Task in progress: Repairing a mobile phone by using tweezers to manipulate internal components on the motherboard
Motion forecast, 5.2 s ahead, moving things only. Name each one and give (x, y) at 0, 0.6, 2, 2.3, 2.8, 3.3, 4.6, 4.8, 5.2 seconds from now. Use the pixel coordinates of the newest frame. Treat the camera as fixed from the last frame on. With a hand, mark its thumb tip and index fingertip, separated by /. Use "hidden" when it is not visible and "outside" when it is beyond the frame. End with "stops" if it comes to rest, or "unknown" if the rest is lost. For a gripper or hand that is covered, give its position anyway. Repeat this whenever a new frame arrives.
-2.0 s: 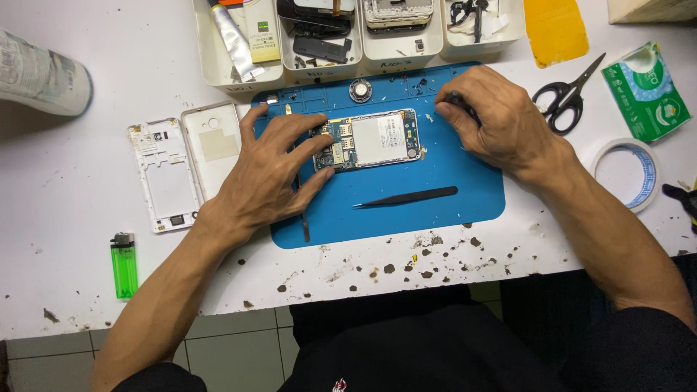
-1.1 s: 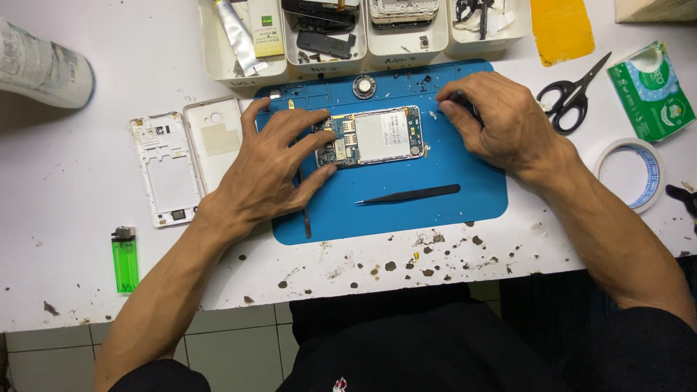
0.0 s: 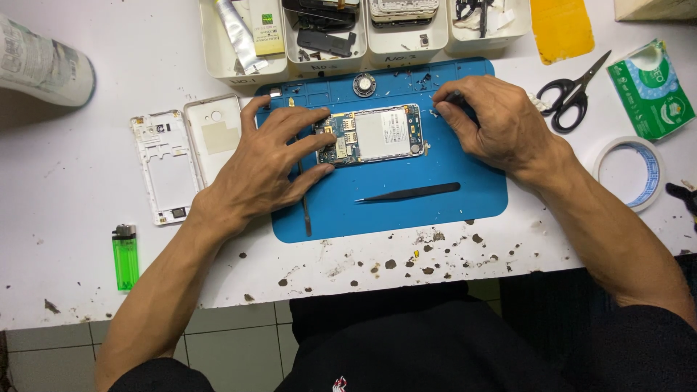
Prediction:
small black precision screwdriver: (458, 101) (458, 101) (430, 107) (426, 111) (431, 107) (429, 135) (437, 137) (432, 138) (438, 142)
right hand: (437, 108)/(438, 96) (438, 107)/(438, 95) (414, 117)/(414, 108) (409, 124)/(411, 113) (419, 117)/(420, 108) (403, 143)/(398, 127) (424, 142)/(406, 115) (422, 145)/(403, 118) (417, 152)/(400, 122)

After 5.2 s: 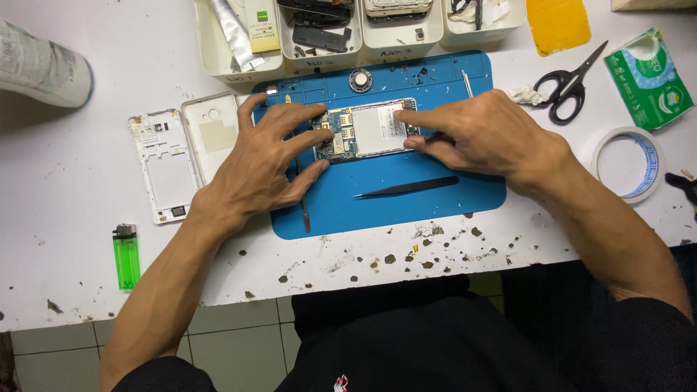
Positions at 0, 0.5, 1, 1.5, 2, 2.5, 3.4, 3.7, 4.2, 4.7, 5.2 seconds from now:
small black precision screwdriver: (436, 136) (463, 127) (471, 111) (430, 86) (386, 127) (381, 132) (385, 133) (388, 135) (368, 154) (372, 146) (366, 151)
right hand: (415, 146)/(397, 117) (443, 143)/(448, 136) (445, 117)/(440, 104) (419, 103)/(412, 106) (382, 110)/(373, 118) (379, 118)/(374, 123) (375, 128)/(372, 133) (366, 139)/(366, 142) (361, 153)/(349, 144) (364, 143)/(354, 136) (363, 147)/(352, 145)

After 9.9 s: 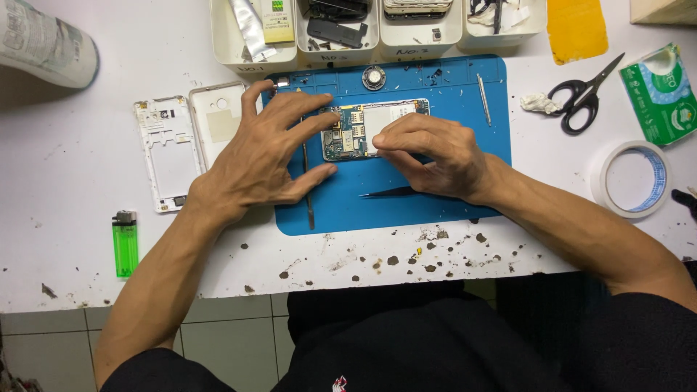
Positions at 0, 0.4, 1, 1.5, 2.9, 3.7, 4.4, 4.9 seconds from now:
left hand: (335, 164)/(340, 119) (306, 115)/(302, 117) (292, 107)/(296, 109) (299, 109)/(301, 111) (337, 158)/(342, 134) stops

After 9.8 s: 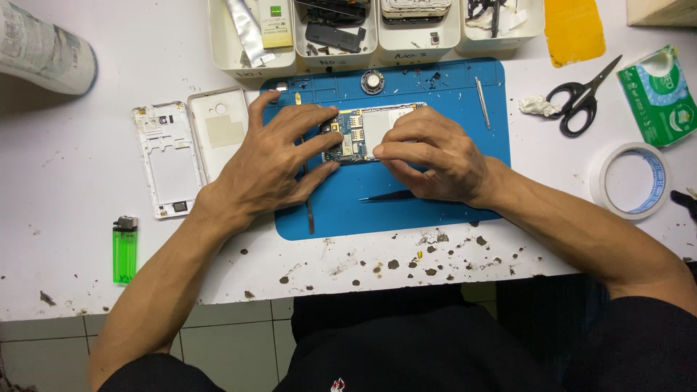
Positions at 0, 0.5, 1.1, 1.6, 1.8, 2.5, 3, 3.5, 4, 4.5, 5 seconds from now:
small black precision screwdriver: (379, 158) (376, 159) (377, 158) (380, 157) (378, 159) (381, 156) (378, 157) (381, 157) (381, 155) (388, 153) (454, 91)
right hand: (383, 153)/(371, 153) (383, 155)/(370, 155) (385, 151)/(371, 153) (381, 156)/(370, 147) (383, 151)/(372, 152) (381, 156)/(369, 147) (381, 152)/(370, 149) (382, 153)/(368, 145) (382, 150)/(370, 146) (393, 150)/(377, 142) (438, 98)/(443, 69)

